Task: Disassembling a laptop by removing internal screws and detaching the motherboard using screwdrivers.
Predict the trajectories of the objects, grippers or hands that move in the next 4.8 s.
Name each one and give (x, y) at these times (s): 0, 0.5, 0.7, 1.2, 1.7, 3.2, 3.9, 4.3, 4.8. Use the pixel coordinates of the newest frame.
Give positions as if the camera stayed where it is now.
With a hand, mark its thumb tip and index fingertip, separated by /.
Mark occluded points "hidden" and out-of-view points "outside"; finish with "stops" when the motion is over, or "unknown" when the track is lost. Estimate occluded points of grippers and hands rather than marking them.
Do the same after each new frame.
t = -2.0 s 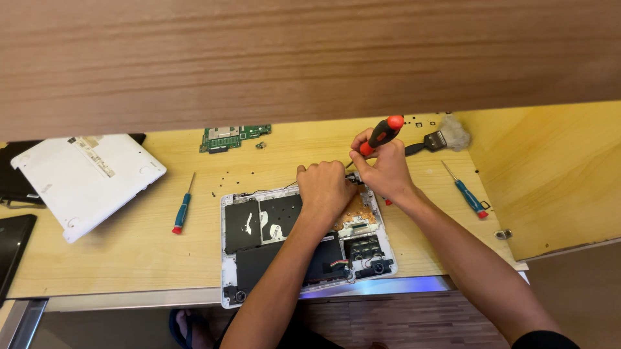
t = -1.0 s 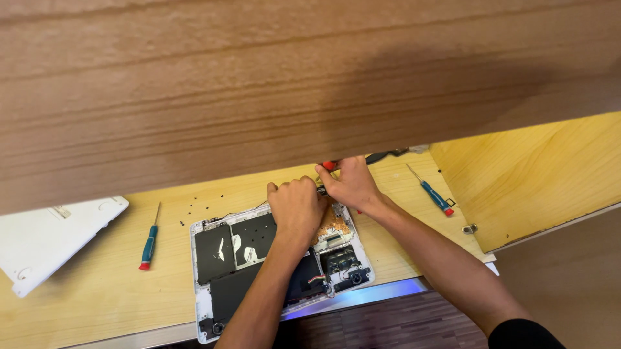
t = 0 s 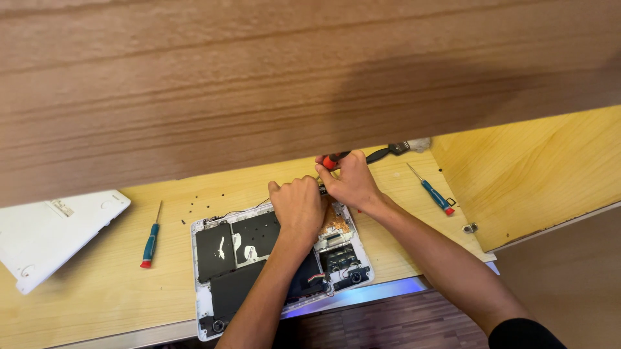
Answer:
large red and black screwdriver: (330, 162) (330, 164) (329, 165) (329, 168) (328, 165) (345, 151) (343, 149) (345, 147) (328, 149)
left hand: (307, 198)/(310, 197) (316, 198)/(309, 196) (312, 199)/(307, 195) (310, 199)/(309, 195) (311, 202)/(308, 196) (299, 186)/(304, 184) (304, 189)/(307, 187) (297, 180)/(297, 181) (303, 196)/(304, 191)

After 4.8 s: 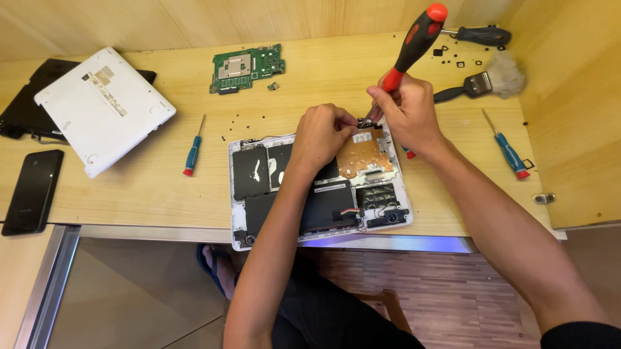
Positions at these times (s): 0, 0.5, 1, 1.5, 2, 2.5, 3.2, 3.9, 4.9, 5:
large red and black screwdriver: (396, 75) (395, 79) (412, 61) (415, 63) (419, 67) (439, 60) (435, 60) (436, 61) (384, 87) (384, 87)
left hand: (352, 131)/(354, 125) (351, 130)/(355, 125) (354, 131)/(355, 127) (355, 125)/(349, 126) (363, 118)/(365, 124) (357, 126)/(362, 124) (358, 127)/(363, 123) (367, 114)/(370, 115) (362, 123)/(369, 116) (362, 123)/(369, 116)
right hand: (368, 86)/(375, 99) (369, 87)/(374, 99) (385, 72)/(384, 84) (387, 74)/(392, 85) (391, 75)/(396, 89) (412, 63)/(416, 74) (407, 64)/(413, 76) (404, 69)/(406, 84) (355, 101)/(367, 105) (355, 101)/(368, 104)

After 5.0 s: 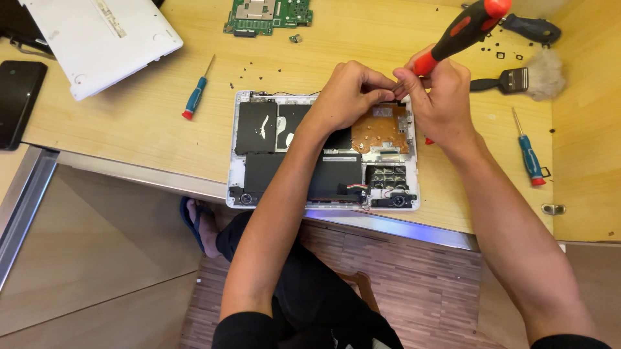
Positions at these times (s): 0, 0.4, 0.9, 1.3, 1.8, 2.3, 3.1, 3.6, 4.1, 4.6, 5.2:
large red and black screwdriver: (431, 59) (432, 56) (438, 57) (433, 59) (424, 60) (478, 38) (432, 76) (420, 82) (421, 87) stops
small teal screwdriver with red cap: (528, 151) (528, 151) (528, 151) (528, 151) (528, 151) (528, 151) (528, 151) (528, 151) (526, 152) (494, 100) (418, 107)
left hand: (394, 96)/(403, 91) (392, 95)/(402, 92) (395, 94)/(397, 93) (393, 94)/(400, 92) (401, 97)/(386, 92) (375, 97)/(374, 102) (375, 109)/(381, 102) (380, 103)/(381, 95) (385, 107)/(384, 103) (378, 101)/(380, 105) (376, 107)/(376, 103)
right hand: (395, 69)/(407, 75) (396, 65)/(408, 73) (391, 79)/(410, 57) (392, 78)/(410, 55) (395, 78)/(409, 50) (450, 52)/(461, 37) (445, 92)/(439, 86) (425, 98)/(429, 88) (517, 135)/(511, 119) (485, 103)/(474, 93) (413, 110)/(413, 108)

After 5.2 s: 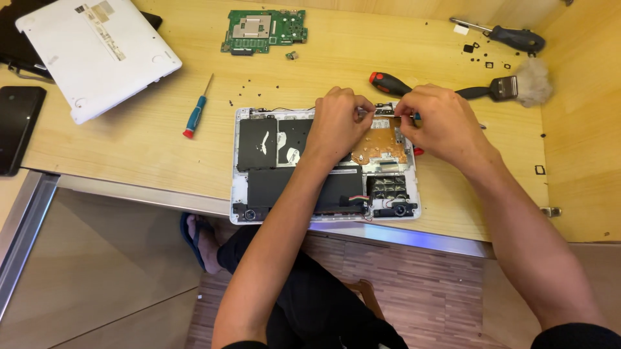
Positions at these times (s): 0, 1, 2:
small teal screwdriver with red cap: (411, 115) (410, 117) (435, 101)
right hand: (407, 119)/(406, 117) (400, 118)/(402, 117) (423, 99)/(420, 96)

